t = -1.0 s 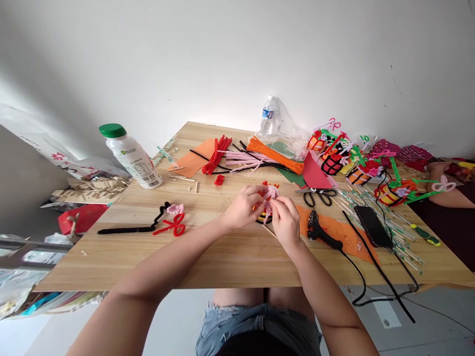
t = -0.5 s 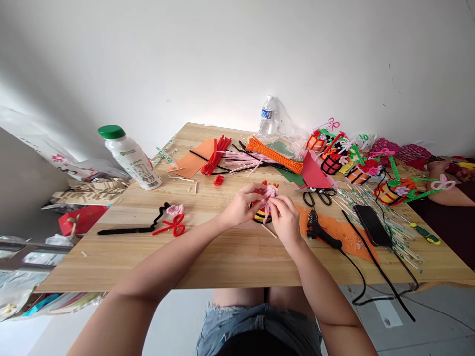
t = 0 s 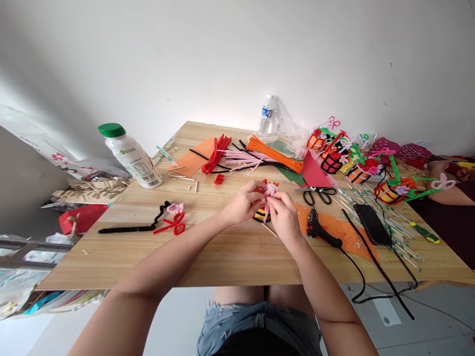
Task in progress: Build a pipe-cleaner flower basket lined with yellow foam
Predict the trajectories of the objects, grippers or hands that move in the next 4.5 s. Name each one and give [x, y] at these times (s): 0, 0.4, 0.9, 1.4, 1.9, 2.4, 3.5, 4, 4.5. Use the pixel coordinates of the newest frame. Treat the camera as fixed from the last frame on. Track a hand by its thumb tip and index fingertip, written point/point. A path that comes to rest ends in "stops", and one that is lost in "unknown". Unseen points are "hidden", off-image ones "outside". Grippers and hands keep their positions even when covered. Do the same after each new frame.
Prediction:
left hand: [266, 201]/[266, 204] [266, 201]/[267, 203] [266, 201]/[267, 203] [266, 202]/[266, 203] [266, 201]/[267, 203] [265, 209]/[271, 196] stops
right hand: [271, 201]/[262, 201] [275, 201]/[264, 196] [275, 201]/[265, 194] [274, 201]/[263, 193] [272, 200]/[263, 194] [274, 203]/[264, 193] [275, 208]/[271, 200] [275, 207]/[274, 209] [276, 207]/[273, 209]

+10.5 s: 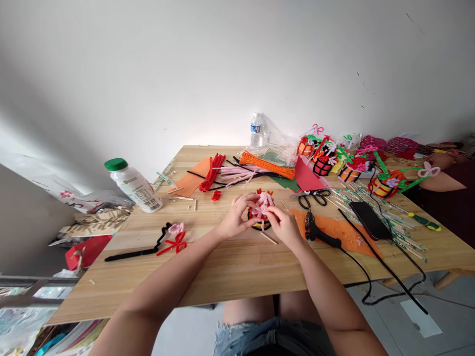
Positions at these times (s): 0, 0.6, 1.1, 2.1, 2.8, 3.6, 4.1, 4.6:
left hand: [261, 220]/[258, 209] [261, 220]/[258, 208] [260, 223]/[258, 204] [261, 221]/[260, 206] [261, 225]/[256, 196] [247, 215]/[245, 197] [252, 218]/[251, 213] [139, 216]/[137, 209]
right hand: [268, 212]/[263, 212] [268, 214]/[263, 212] [270, 214]/[265, 212] [270, 214]/[261, 211] [272, 215]/[264, 212] [279, 214]/[277, 198] [279, 218]/[275, 207] [324, 212]/[318, 207]

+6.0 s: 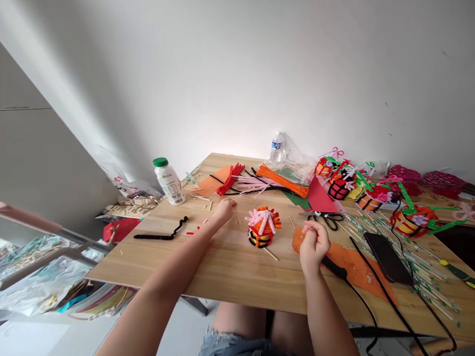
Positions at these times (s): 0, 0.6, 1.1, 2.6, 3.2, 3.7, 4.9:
small red pipe-cleaner flower: hidden [264, 242] [266, 241] [266, 249] [265, 248] [262, 252] [259, 239]
left hand: [233, 207]/[239, 207] [259, 249]/[268, 247] [261, 243]/[261, 241] [269, 245]/[272, 251] [267, 245]/[268, 245] [270, 248]/[268, 254] [265, 238]/[264, 238]
right hand: [312, 229]/[305, 224] [267, 246]/[260, 240] [270, 246]/[268, 245] [270, 243]/[268, 245] [267, 245]/[270, 248] [268, 246]/[265, 248] [261, 250]/[264, 235]

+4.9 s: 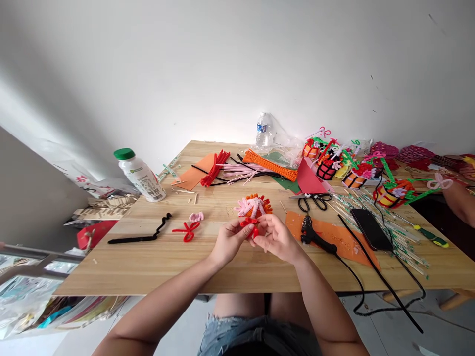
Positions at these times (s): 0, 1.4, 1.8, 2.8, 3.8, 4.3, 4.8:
small red pipe-cleaner flower: [251, 226] [258, 240] [285, 256] [296, 254] [236, 220] [239, 222] [240, 223]
black hot glue gun: [313, 235] [313, 235] [311, 235] [361, 232] [276, 235] [278, 236] [280, 237]
left hand: [256, 226]/[255, 225] [261, 238]/[255, 253] [283, 256]/[289, 262] [293, 258]/[294, 260] [241, 220]/[241, 224] [241, 224]/[241, 227] [242, 225]/[241, 230]
right hand: [254, 239]/[256, 222] [267, 242]/[267, 242] [322, 242]/[317, 230] [351, 238]/[335, 228] [276, 247]/[269, 244] unknown

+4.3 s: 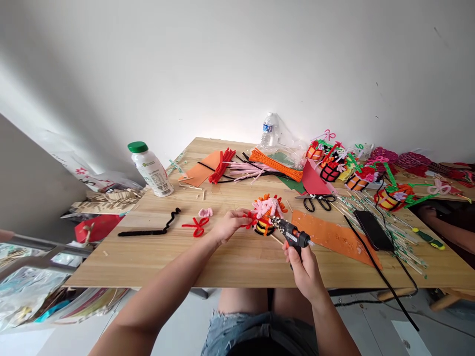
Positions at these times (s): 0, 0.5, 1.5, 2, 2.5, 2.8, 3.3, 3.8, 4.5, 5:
black hot glue gun: [292, 233] [293, 234] [294, 235] [292, 236] [292, 241] [290, 242] [288, 244] [289, 244] [296, 245] [314, 253]

